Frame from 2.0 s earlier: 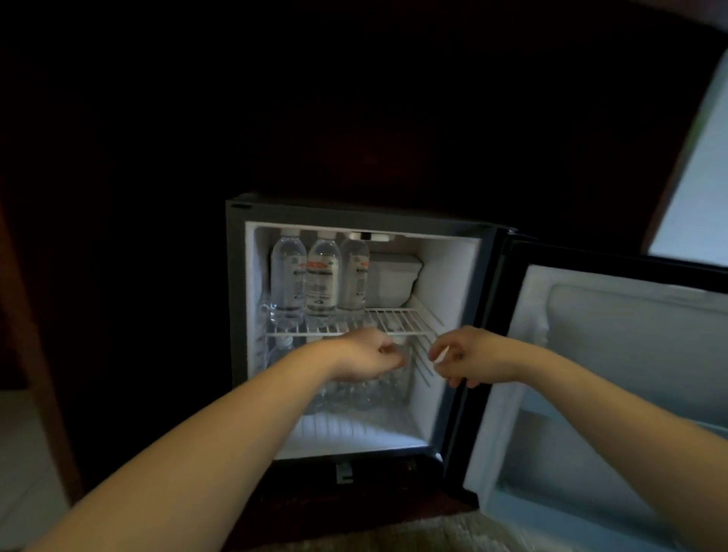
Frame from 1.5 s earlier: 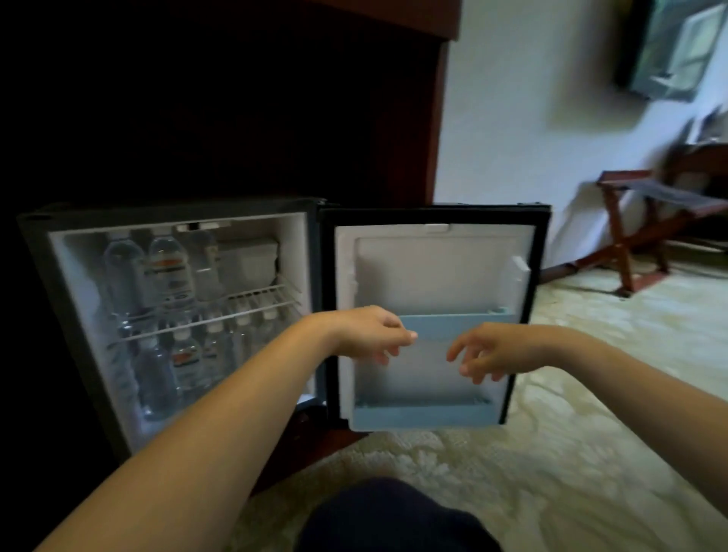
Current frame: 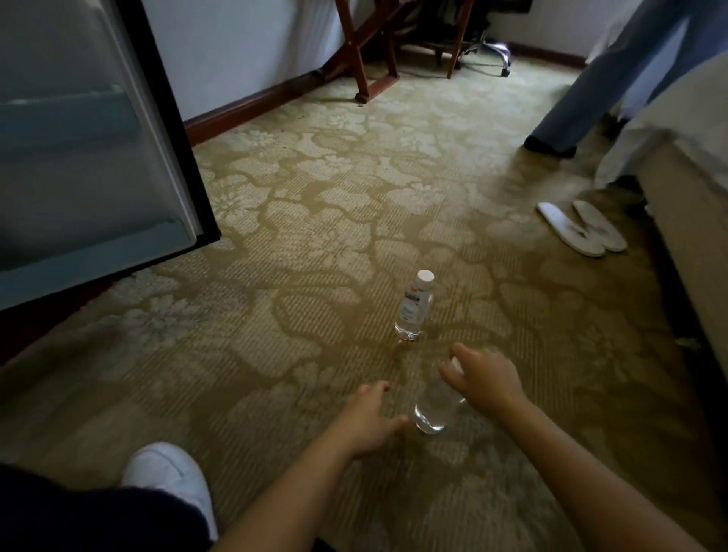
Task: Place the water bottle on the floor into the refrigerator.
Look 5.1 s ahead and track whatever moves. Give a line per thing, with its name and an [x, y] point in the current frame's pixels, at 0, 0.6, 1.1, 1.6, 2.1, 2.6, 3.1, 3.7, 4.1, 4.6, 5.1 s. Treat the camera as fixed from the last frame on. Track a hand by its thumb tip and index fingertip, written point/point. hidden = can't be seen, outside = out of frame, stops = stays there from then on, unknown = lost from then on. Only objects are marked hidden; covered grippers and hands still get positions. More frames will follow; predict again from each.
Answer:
clear water bottle with white cap: [441, 397] [332, 276] outside outside outside outside outside outside outside outside outside
left hand: [410, 411]/[393, 376] [343, 317]/[342, 269] outside outside outside outside outside outside outside outside outside
right hand: [437, 358]/[453, 360] [345, 202]/[356, 218] outside unknown

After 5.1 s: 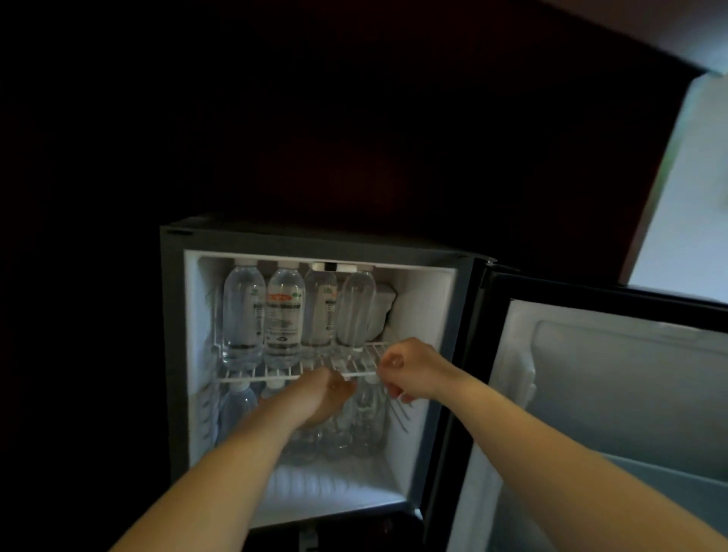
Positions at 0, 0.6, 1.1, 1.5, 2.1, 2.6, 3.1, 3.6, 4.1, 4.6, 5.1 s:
clear water bottle with white cap: hidden hidden hidden hidden hidden hidden hidden hidden outside [513, 440] [382, 331]
left hand: [355, 381]/[352, 399] [562, 487]/[511, 480] outside outside unknown
right hand: [377, 368]/[377, 378] [593, 479]/[568, 466] outside outside unknown

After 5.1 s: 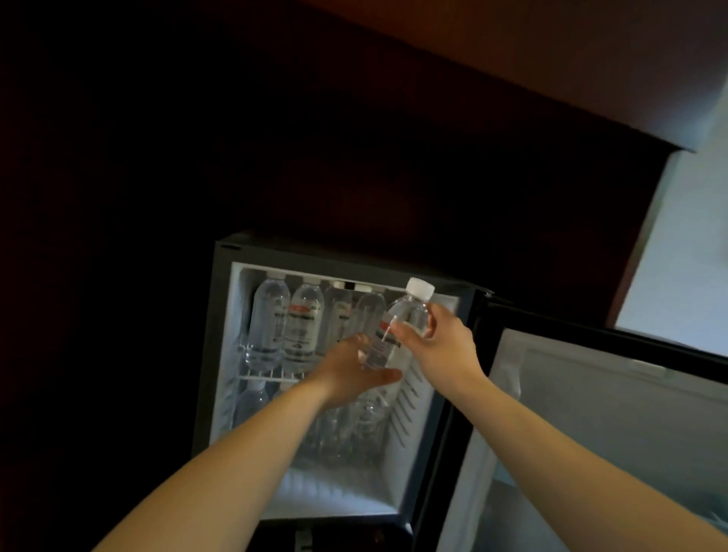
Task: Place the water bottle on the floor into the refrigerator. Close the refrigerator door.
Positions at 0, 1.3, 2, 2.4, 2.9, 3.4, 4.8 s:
clear water bottle with white cap: [392, 343] [392, 332] [394, 332] [395, 328] [394, 330] [394, 330] hidden
left hand: [404, 370]/[383, 347] [386, 366]/[380, 339] [396, 375]/[385, 349] [398, 369]/[388, 351] [385, 380]/[389, 392] [366, 409]/[359, 410] [598, 288]/[580, 306]
right hand: [393, 318]/[413, 319] [388, 314]/[404, 304] [393, 318]/[408, 303] [394, 327]/[414, 313] [403, 356]/[400, 361] [433, 396]/[440, 404] [620, 285]/[616, 300]

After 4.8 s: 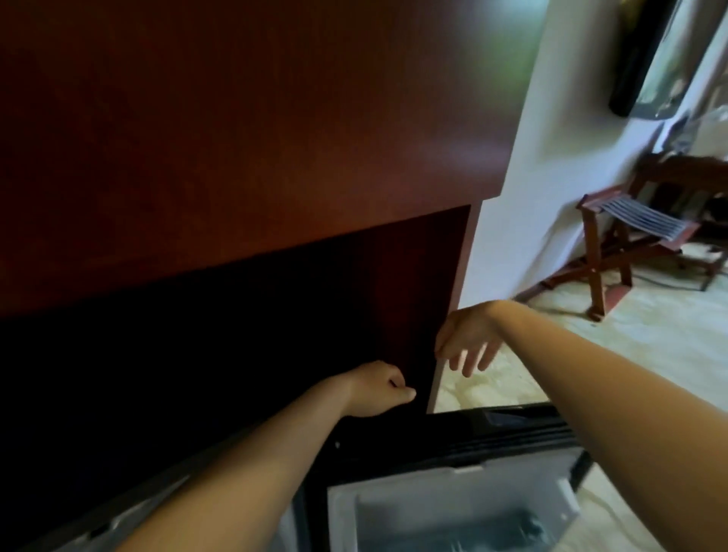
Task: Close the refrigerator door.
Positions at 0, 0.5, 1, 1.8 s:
mini refrigerator door with blue shelves: [455, 495] [460, 519] outside outside
left hand: [416, 388]/[405, 387] [462, 495]/[417, 405] outside/[402, 503] outside
right hand: [438, 357]/[439, 357] [496, 448]/[483, 407] outside outside

